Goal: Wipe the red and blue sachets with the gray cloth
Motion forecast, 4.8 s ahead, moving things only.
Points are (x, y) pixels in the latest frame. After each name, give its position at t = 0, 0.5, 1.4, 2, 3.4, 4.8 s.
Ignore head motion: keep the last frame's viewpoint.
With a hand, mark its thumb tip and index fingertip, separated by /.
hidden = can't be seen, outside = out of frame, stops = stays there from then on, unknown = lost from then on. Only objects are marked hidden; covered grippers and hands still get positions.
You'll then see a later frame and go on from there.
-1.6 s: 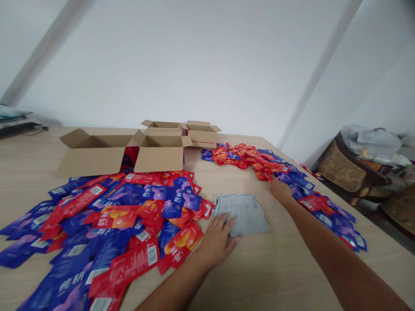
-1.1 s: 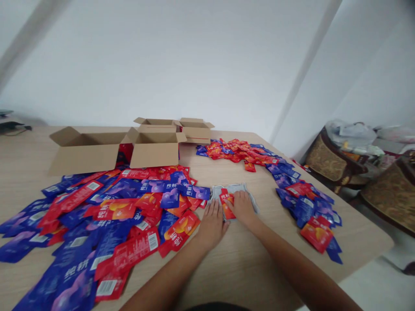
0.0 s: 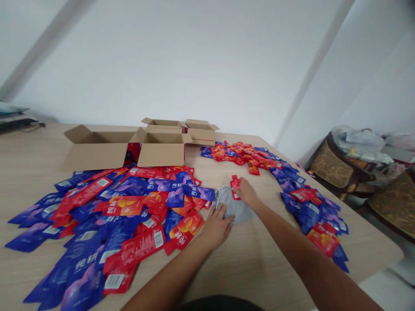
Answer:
gray cloth: (232, 206) (234, 207) (242, 207) (241, 210) (235, 205) (241, 210)
red sachet: (236, 187) (233, 193) (166, 183) stops
red sachet: hidden hidden hidden (244, 188) (230, 184) (226, 176)
left hand: (232, 226)/(235, 217) (234, 230)/(239, 222) (232, 228)/(238, 221) (234, 225)/(229, 208) (234, 223)/(232, 227) (237, 233)/(240, 221)
right hand: (235, 188)/(240, 179) (234, 195)/(238, 191) unknown

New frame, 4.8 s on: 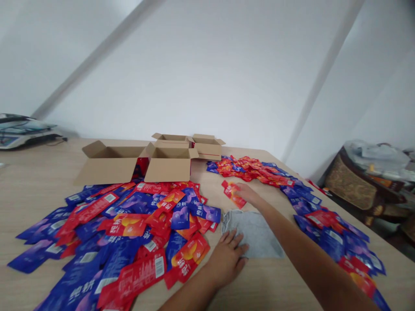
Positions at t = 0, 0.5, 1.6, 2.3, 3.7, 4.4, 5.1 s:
red sachet: (234, 194) (198, 239) stops
red sachet: hidden (225, 169) (252, 212) (246, 215) (241, 223) (236, 194) (184, 197)
left hand: (247, 263)/(250, 248) (246, 265)/(249, 250) (240, 250)/(236, 229) (243, 253)/(239, 234) (246, 259)/(253, 256) (244, 259)/(252, 258) (247, 262)/(246, 258)
right hand: (236, 191)/(232, 188) (225, 176)/(225, 169) (258, 222)/(250, 214) (253, 237)/(242, 225) (247, 242)/(239, 229) (242, 191)/(238, 193) (228, 177)/(228, 171)

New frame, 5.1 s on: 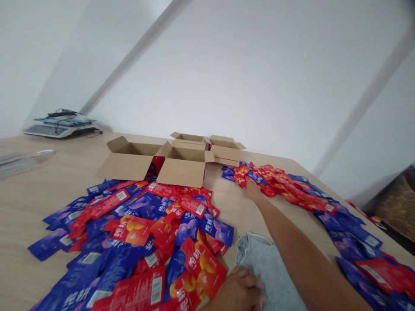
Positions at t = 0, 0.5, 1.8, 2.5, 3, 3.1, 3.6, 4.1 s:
gray cloth: (267, 270) (279, 282) (270, 277) (267, 270) (268, 270) (269, 269) (274, 277) (267, 270)
red sachet: (243, 181) (259, 214) (289, 253) (278, 239) (275, 253) (274, 253) (279, 221) (267, 232)
left hand: (265, 310)/(263, 303) (262, 307)/(271, 310) outside/(260, 272) outside outside outside outside outside
right hand: (246, 187)/(247, 180) (266, 229)/(257, 215) (284, 248)/(288, 237) (278, 245)/(281, 235) (264, 269)/(259, 248) (268, 274)/(262, 253) (286, 232)/(283, 215) (271, 241)/(277, 239)

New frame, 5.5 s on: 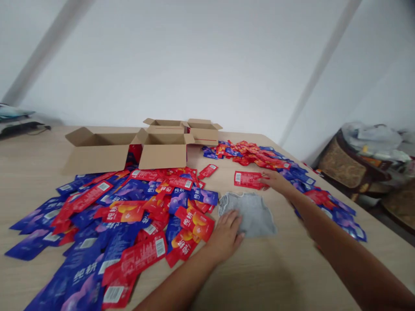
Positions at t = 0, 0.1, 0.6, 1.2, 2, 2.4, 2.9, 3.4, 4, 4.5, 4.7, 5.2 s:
gray cloth: (246, 214) (247, 215) (241, 213) (243, 213) (244, 212) (244, 215) (240, 211) (245, 216) (237, 217) (242, 216) (246, 215) (246, 214)
red sachet: (207, 172) (207, 172) (207, 172) (207, 172) (207, 172) (207, 172) (207, 172) (207, 172) (203, 174) (192, 169) (178, 180) (178, 180)
red sachet: (250, 180) (251, 188) (246, 216) (240, 205) (242, 205) (243, 189) (245, 214) (238, 188) (187, 189) stops
left hand: (243, 237)/(243, 218) (243, 237)/(240, 217) (242, 236)/(236, 215) (244, 238)/(238, 214) (245, 241)/(249, 226) (244, 241)/(249, 231) (244, 242)/(249, 229) (241, 241)/(249, 234) (242, 242)/(248, 233) (242, 243)/(248, 233) (243, 243)/(246, 234) (241, 240)/(249, 231)
right hand: (257, 181)/(255, 179) (261, 187)/(258, 187) (243, 206)/(241, 195) (243, 203)/(239, 191) (246, 210)/(241, 197) (240, 197)/(240, 189) (248, 208)/(248, 198) (243, 189)/(243, 186) (210, 176)/(203, 173) (202, 165)/(201, 167) (221, 158)/(220, 159) (234, 172)/(233, 168)

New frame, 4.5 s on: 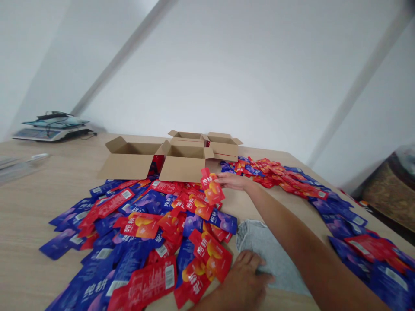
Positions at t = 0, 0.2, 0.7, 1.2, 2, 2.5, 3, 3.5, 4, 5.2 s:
red sachet: (211, 187) (197, 197) stops
blue sachet: hidden (253, 170) (254, 178) (249, 206) (279, 253) (277, 228) (261, 238) (263, 240) (264, 243) (182, 229)
left hand: (269, 294)/(276, 281) (269, 293)/(274, 281) (268, 290)/(278, 278) (269, 292)/(277, 273) (271, 287)/(262, 258) (271, 287)/(264, 256) (271, 287)/(273, 276) (269, 286)/(274, 279) (266, 283)/(271, 282) (262, 280)/(270, 281)
right hand: (222, 182)/(221, 184) (242, 176)/(240, 177) (256, 193)/(254, 188) (255, 207)/(258, 199) (269, 230)/(261, 222) (281, 235)/(275, 220) (267, 247)/(259, 233) (272, 217)/(269, 204) (268, 239)/(272, 236) (261, 193)/(258, 186)

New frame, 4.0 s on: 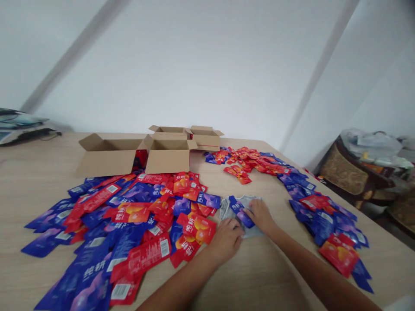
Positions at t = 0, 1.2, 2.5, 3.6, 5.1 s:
blue sachet: (241, 212) (171, 212) stops
red sachet: hidden (244, 166) (259, 211) (238, 206) (181, 200)
left hand: (242, 237)/(245, 236) (239, 236)/(245, 236) (244, 240)/(243, 222) (246, 242)/(249, 231) (242, 240)/(248, 235)
right hand: (244, 209)/(248, 207) (239, 175)/(236, 170) (256, 204)/(254, 193) (244, 205)/(238, 191) unknown

